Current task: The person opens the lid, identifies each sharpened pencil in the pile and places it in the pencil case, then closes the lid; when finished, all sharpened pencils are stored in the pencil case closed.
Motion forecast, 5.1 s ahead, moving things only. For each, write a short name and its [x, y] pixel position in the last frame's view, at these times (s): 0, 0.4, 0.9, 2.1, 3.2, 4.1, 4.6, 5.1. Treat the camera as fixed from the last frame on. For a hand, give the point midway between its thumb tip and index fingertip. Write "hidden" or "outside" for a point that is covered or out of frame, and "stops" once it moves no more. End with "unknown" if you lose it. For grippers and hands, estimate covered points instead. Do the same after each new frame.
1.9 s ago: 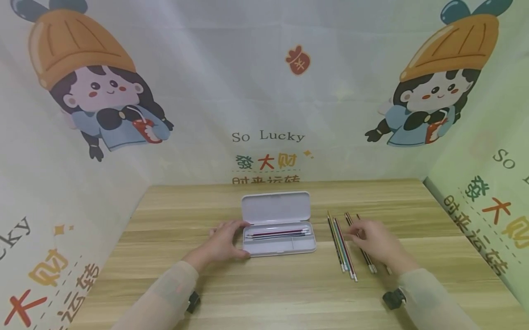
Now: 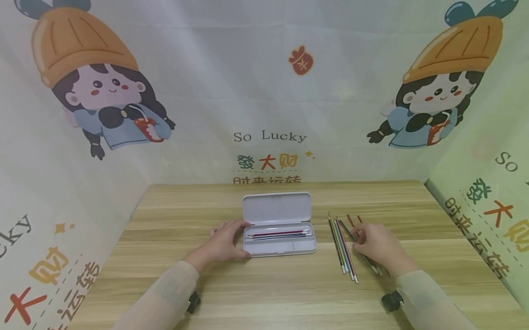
dark striped pencil: [358, 246] [358, 243] [342, 238] [288, 230] [278, 233] stops
right hand: [341, 235] [339, 233] [328, 231] [281, 225] [279, 225] [317, 228] [326, 232] [328, 233]

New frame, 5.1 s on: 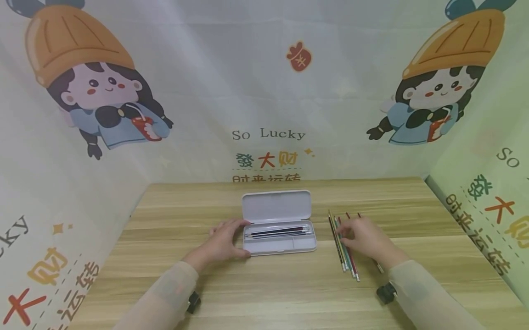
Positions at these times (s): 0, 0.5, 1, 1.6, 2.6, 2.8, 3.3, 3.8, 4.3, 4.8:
teal striped pencil: [345, 247] [345, 247] [350, 248] [349, 244] [312, 227] [299, 227] [284, 226] [279, 227] stops
right hand: [327, 231] [327, 230] [328, 230] [328, 228] [295, 224] [288, 223] [271, 223] [267, 223] [271, 224] [293, 216]

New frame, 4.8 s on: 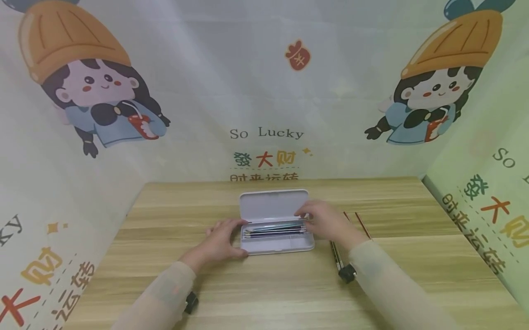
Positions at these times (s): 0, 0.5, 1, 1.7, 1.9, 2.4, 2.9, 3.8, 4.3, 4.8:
black striped pencil: [335, 245] [335, 245] [335, 245] [333, 244] [332, 243] [333, 244] [333, 244] [335, 241] [319, 238] [300, 234]
right hand: [291, 215] [312, 221] [317, 228] [316, 228] [316, 227] [317, 228] [317, 230] [316, 229] [303, 229] [286, 227]

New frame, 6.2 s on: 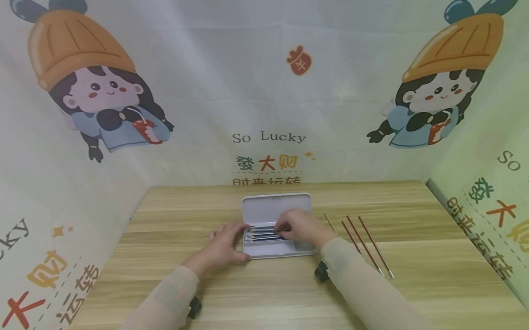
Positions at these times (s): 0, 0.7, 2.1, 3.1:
white hinged pencil case: [279, 226] [279, 226] [279, 235] [279, 241]
right hand: [271, 228] [285, 204] [296, 212] [294, 238]

